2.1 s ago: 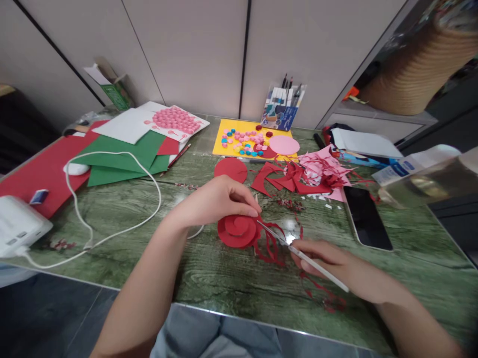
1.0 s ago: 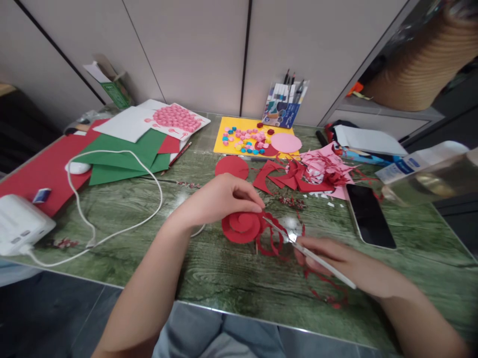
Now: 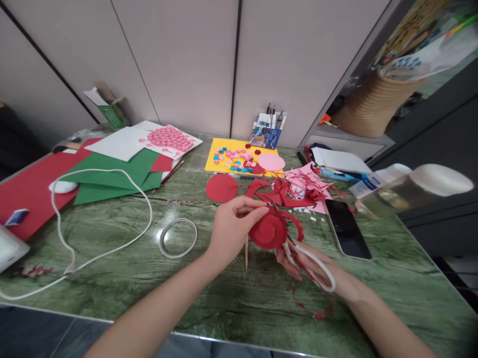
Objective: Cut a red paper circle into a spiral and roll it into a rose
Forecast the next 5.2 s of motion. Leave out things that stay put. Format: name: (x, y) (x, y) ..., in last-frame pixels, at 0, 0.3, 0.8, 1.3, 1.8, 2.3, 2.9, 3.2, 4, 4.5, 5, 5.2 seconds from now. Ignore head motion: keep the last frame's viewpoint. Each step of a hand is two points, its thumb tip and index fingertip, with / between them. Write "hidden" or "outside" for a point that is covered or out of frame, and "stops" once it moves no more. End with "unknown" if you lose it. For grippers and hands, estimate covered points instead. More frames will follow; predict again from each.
red paper spiral: (268, 230) (267, 229) (265, 230) (255, 231) (239, 241) (227, 254) (242, 221) (241, 229) (235, 239) (232, 244) (242, 226) (257, 221)
white-handled scissors: (296, 251) (296, 250) (295, 249) (295, 250) (289, 256) (287, 269) (289, 249) (287, 254) (288, 264) (289, 271) (289, 254) (294, 249)
left hand: (269, 208)/(266, 207) (268, 208)/(266, 207) (267, 208)/(266, 206) (263, 211)/(263, 210) (255, 223)/(256, 224) (247, 241)/(249, 242) (251, 207)/(251, 204) (252, 213)/(253, 211) (248, 225)/(253, 225) (247, 232)/(252, 234) (253, 213)/(254, 210) (261, 205)/(260, 200)
right hand: (296, 253)/(280, 264) (293, 253)/(284, 262) (292, 251)/(286, 262) (291, 255)/(290, 267) (290, 267)/(280, 268) (290, 279)/(283, 279) (285, 259)/(286, 268) (285, 262)/(279, 266) (288, 275)/(281, 275) (290, 281)/(281, 279) (289, 264)/(279, 267) (292, 254)/(278, 259)

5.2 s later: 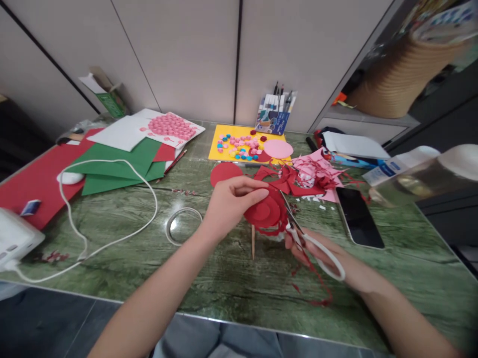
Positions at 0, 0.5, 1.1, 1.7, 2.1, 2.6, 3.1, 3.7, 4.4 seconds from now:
red paper spiral: (264, 210) (272, 210) (276, 211) (278, 213) (275, 211) (269, 213) (254, 220) (241, 237) (236, 246)
white-handled scissors: (303, 238) (306, 239) (305, 236) (303, 238) (303, 236) (303, 237) (302, 241) (301, 254) (299, 261)
left hand: (269, 193)/(267, 187) (273, 196)/(270, 190) (274, 196)/(271, 192) (273, 197)/(270, 192) (274, 195)/(271, 189) (272, 195)/(272, 189) (264, 204)/(267, 203) (256, 224)/(263, 223) (254, 236)/(260, 237)
right hand: (302, 243)/(286, 247) (309, 240)/(283, 248) (306, 237)/(287, 245) (302, 237)/(286, 245) (305, 238)/(290, 247) (302, 240)/(292, 251) (300, 250)/(296, 259) (303, 266)/(298, 265) (301, 271)/(300, 275)

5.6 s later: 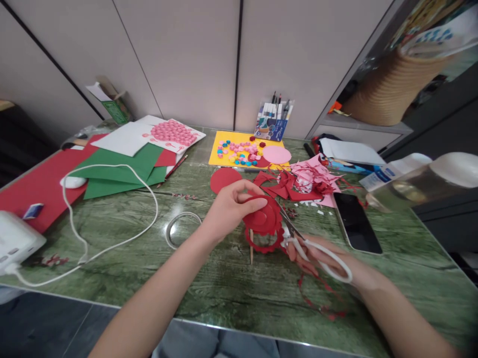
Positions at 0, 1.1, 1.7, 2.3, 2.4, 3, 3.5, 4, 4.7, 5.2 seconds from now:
red paper spiral: (262, 218) (273, 219) (274, 217) (270, 214) (270, 213) (258, 216) (242, 232) (237, 241) (242, 231) (264, 218)
white-handled scissors: (304, 244) (300, 242) (301, 240) (301, 239) (301, 239) (299, 241) (295, 253) (294, 259) (299, 255) (304, 249)
left hand: (268, 201)/(262, 198) (271, 203)/(262, 203) (272, 202)/(263, 202) (269, 200)/(266, 196) (269, 199)/(267, 195) (264, 201)/(263, 199) (255, 219)/(258, 217) (250, 230)/(253, 231) (254, 219)/(258, 218) (269, 203)/(261, 202)
right hand: (307, 248)/(292, 261) (301, 243)/(281, 250) (300, 241)/(287, 250) (300, 241)/(293, 253) (301, 242)/(294, 254) (297, 248)/(296, 260) (294, 260)/(300, 271) (295, 269)/(296, 276) (295, 261)/(292, 269) (310, 249)/(292, 265)

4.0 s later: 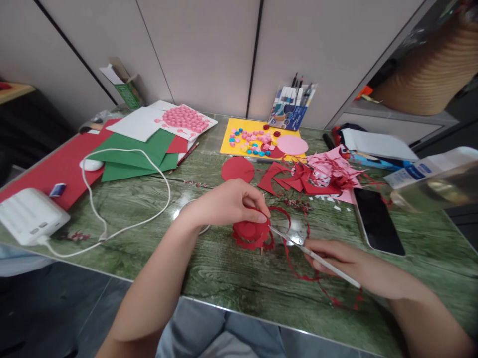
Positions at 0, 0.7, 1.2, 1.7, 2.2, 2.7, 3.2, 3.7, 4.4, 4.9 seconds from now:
red paper spiral: (251, 231) (256, 221) (281, 209) (286, 212) (283, 207) (282, 208) (288, 200) (289, 205) stops
white-handled scissors: (309, 253) (315, 249) (322, 243) (318, 239) (319, 238) (314, 234) (317, 229) stops
left hand: (266, 220)/(269, 221) (271, 209)/(274, 208) (289, 193)/(278, 192) (292, 193)/(279, 198) (289, 190)/(277, 194) (288, 189)/(276, 194) (290, 191)/(283, 185) stops
right hand: (310, 263)/(309, 270) (311, 255)/(305, 262) (330, 244)/(307, 259) (320, 234)/(301, 249) (317, 237)/(297, 249) (310, 236)/(299, 247) (310, 231)/(306, 242) (318, 232)/(305, 244) (316, 231)/(309, 244) (316, 234)/(311, 246)

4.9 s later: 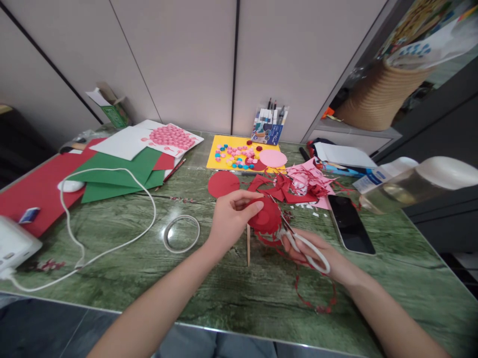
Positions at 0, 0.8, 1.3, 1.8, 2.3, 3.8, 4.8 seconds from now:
red paper spiral: (264, 216) (248, 224) (240, 232) (238, 238) (233, 245) (236, 233) (248, 218)
white-handled scissors: (294, 238) (294, 245) (292, 250) (292, 255) (289, 261) (288, 255) (289, 244)
left hand: (264, 204)/(263, 197) (253, 212)/(256, 210) (249, 220)/(255, 219) (249, 227)/(253, 225) (245, 239)/(249, 237) (248, 221)/(252, 222) (256, 204)/(256, 202)
right hand: (292, 241)/(290, 253) (291, 250)/(297, 263) (289, 257)/(295, 268) (287, 263)/(295, 271) (291, 271)/(287, 272) (288, 265)/(288, 270) (288, 252)/(283, 263)

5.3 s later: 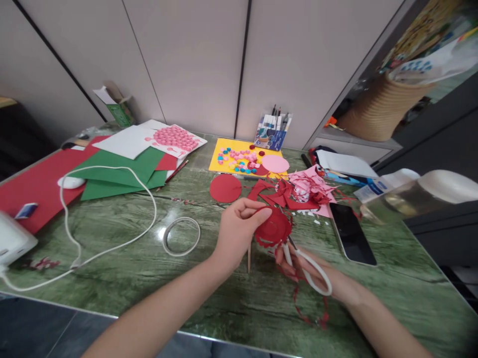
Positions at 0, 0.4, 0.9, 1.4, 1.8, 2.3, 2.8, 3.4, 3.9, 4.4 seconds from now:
red paper spiral: (272, 227) (271, 226) (271, 226) (268, 227) (260, 229) (250, 231) (251, 222) (248, 230) (241, 239) (234, 248)
white-handled scissors: (297, 256) (294, 255) (295, 255) (297, 255) (295, 253) (293, 256) (293, 253) (293, 257) (291, 263) (291, 272)
left hand: (271, 210)/(264, 209) (270, 210)/(264, 209) (271, 210)/(265, 208) (270, 209)/(265, 206) (267, 212)/(262, 208) (262, 218)/(258, 216) (258, 206)/(258, 204) (258, 213)/(260, 214) (254, 224)/(257, 225) (250, 236)/(254, 239)
right hand: (295, 256)/(279, 265) (290, 255)/(287, 265) (289, 255)/(287, 266) (291, 255)/(296, 270) (290, 259)/(291, 268) (288, 263)/(296, 275) (287, 259)/(295, 272) (287, 263)/(289, 273) (289, 273)/(291, 282) (291, 281)/(295, 288)

